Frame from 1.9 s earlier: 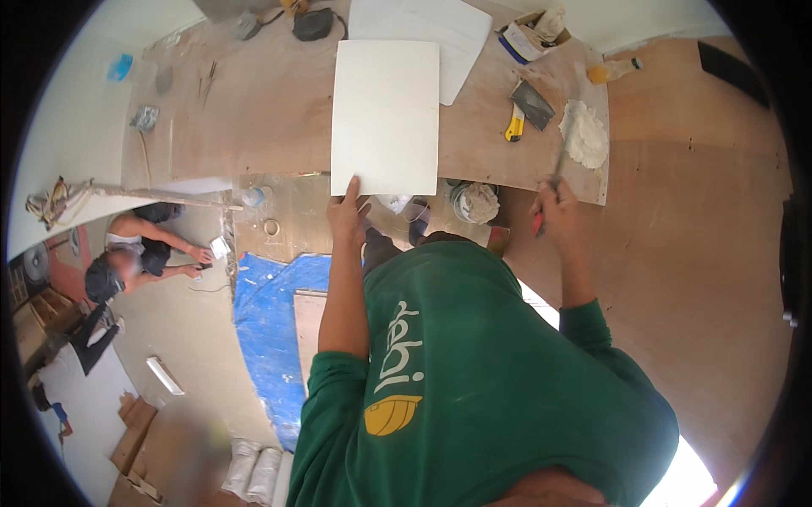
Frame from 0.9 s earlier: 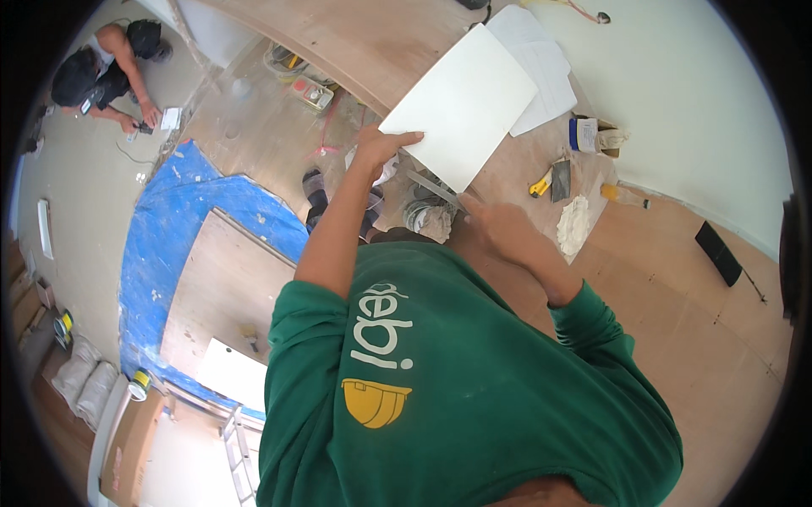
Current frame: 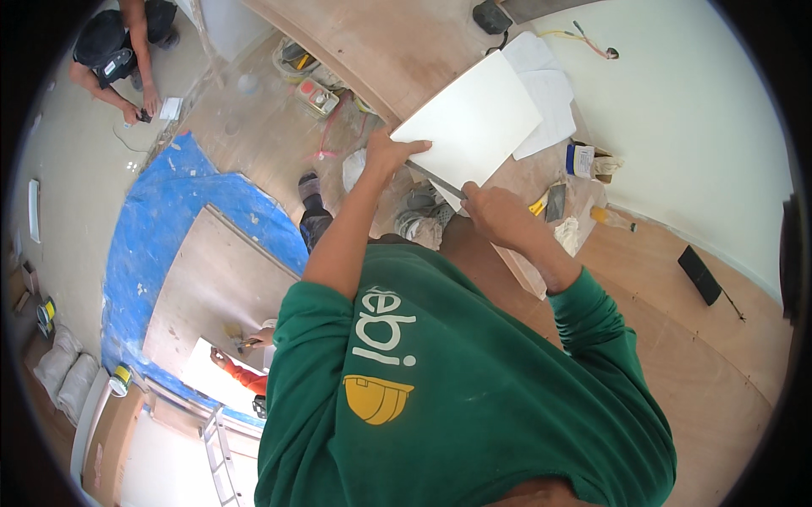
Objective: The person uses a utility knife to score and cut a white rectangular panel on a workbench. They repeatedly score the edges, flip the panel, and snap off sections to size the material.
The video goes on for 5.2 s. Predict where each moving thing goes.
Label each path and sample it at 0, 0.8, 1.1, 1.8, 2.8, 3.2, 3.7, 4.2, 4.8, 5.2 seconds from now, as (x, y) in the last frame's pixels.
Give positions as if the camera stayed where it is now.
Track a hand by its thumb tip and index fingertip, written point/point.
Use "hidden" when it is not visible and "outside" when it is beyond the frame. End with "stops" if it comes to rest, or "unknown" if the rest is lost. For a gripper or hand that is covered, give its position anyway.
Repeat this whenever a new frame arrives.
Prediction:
right hand: (467, 204)/(476, 199) (454, 212)/(464, 209) (462, 198)/(474, 198) (467, 210)/(474, 201) (469, 203)/(468, 192) (466, 190)/(480, 192) (453, 190)/(468, 194) (467, 189)/(482, 193) (457, 192)/(470, 195) (460, 195)/(473, 197)

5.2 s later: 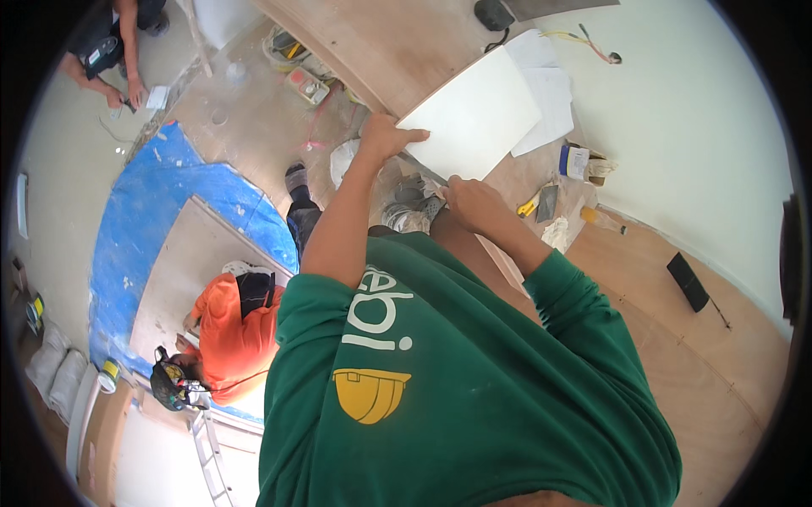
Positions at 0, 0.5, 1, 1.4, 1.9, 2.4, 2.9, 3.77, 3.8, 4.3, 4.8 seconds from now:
white rectangular panel: (471, 119) (468, 121) (469, 123) (471, 123) (467, 121) (469, 123) (466, 122) (459, 120) (457, 125) (453, 135) (461, 135)
metal file with red and black handle: (445, 184) (458, 193) (461, 207) (464, 214) (468, 218) (466, 220) (473, 223) (452, 258) (450, 260) (387, 297) (384, 223)
left hand: (424, 138)/(407, 130) (422, 135)/(404, 129) (424, 136)/(404, 131) (424, 134)/(405, 127) (419, 135)/(402, 129) (419, 135)/(399, 130) (420, 135)/(401, 130) (404, 151)/(390, 144) (403, 155)/(388, 148) (375, 168)/(360, 160) (458, 158)/(481, 142)
right hand: (448, 194)/(461, 197) (458, 199)/(472, 200) (465, 215)/(475, 217) (468, 218)/(477, 217) (471, 225)/(480, 223) (472, 229)/(481, 229) (474, 228)/(482, 228) (457, 265)/(458, 272) (455, 266)/(455, 272) (390, 290)/(382, 287) (398, 229)/(393, 213)

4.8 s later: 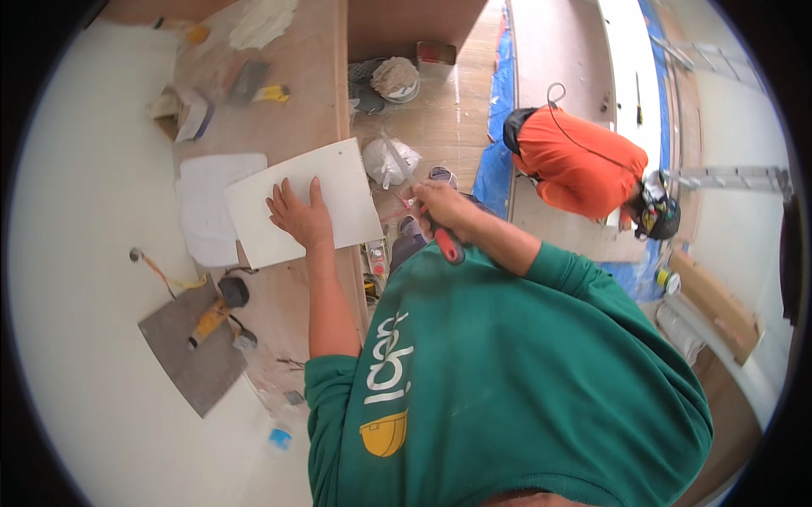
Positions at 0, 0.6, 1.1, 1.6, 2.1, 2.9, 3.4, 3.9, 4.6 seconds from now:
metal file with red and black handle: (421, 200) (376, 249) (384, 236) (392, 249) (385, 239) (378, 215) (366, 196) (384, 254) (392, 255)
right hand: (417, 189)/(408, 196) (377, 235)/(382, 215) (382, 228)/(386, 207) (389, 235)/(393, 212) (388, 234)/(391, 213) (373, 203)/(380, 184) (368, 196)/(376, 173) (384, 252)/(388, 229) (388, 248)/(391, 226)

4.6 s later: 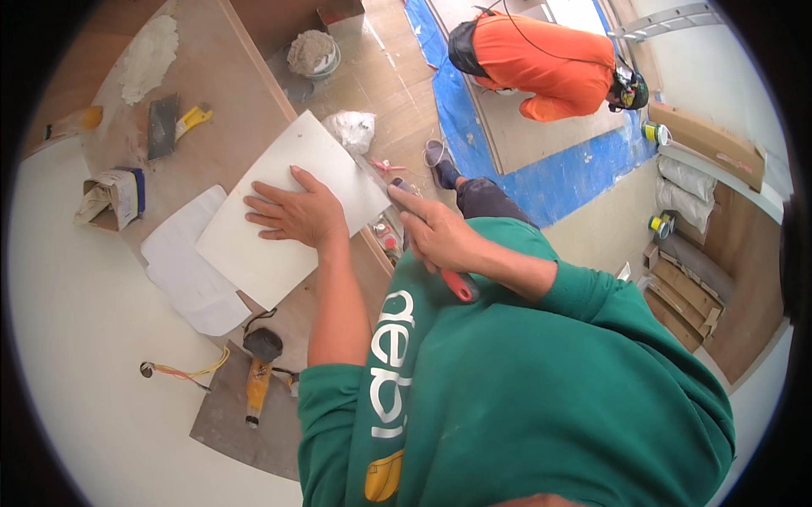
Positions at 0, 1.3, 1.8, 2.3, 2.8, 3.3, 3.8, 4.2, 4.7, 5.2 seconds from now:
metal file with red and black handle: (412, 226) (413, 227) (405, 221) (410, 235) (406, 231) (417, 232) (445, 176) (255, 80) (202, 75) (202, 75)
right hand: (406, 221)/(395, 196) (415, 232)/(407, 205) (404, 217)/(393, 188) (417, 241)/(407, 214) (409, 234)/(398, 202) (409, 229)/(403, 200) (433, 173)/(434, 148) (266, 82)/(248, 74) (347, 133)/(342, 132) (371, 199)/(371, 192)

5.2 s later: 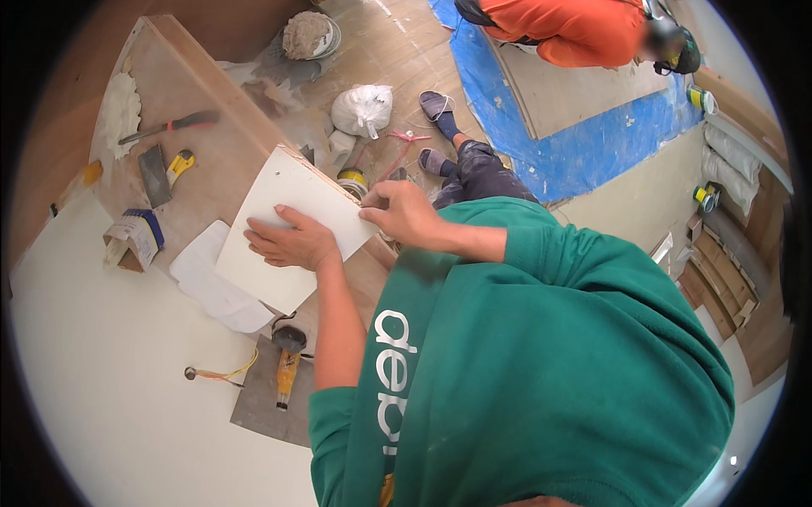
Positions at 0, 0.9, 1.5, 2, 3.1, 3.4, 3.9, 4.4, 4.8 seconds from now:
right hand: (366, 213)/(367, 203) (365, 205)/(367, 201) (357, 204)/(358, 196) (359, 207)/(364, 200) (394, 183)/(401, 179) (305, 162)/(307, 143) (306, 156)/(307, 160) (308, 162)/(308, 154) (312, 151)/(321, 150)

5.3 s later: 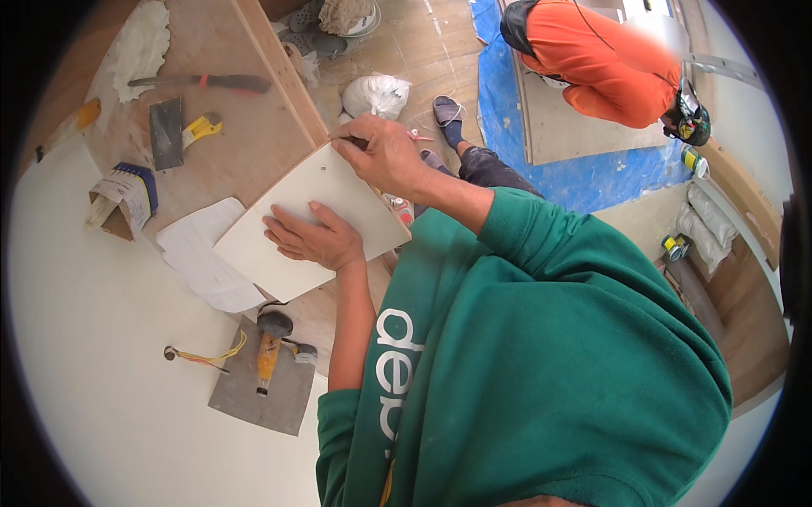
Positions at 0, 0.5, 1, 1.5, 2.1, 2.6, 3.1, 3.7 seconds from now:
dark gray sanding block: (166, 133) (166, 133) (166, 133) (166, 133) (162, 144) (120, 137) (322, 118) (326, 124)
right hand: (338, 147)/(339, 140) (363, 130)/(365, 122) (362, 179)/(362, 172) (391, 150)/(392, 143) (200, 134)/(172, 140) (149, 168)/(120, 114) (312, 151)/(338, 96) (329, 168)/(341, 109)

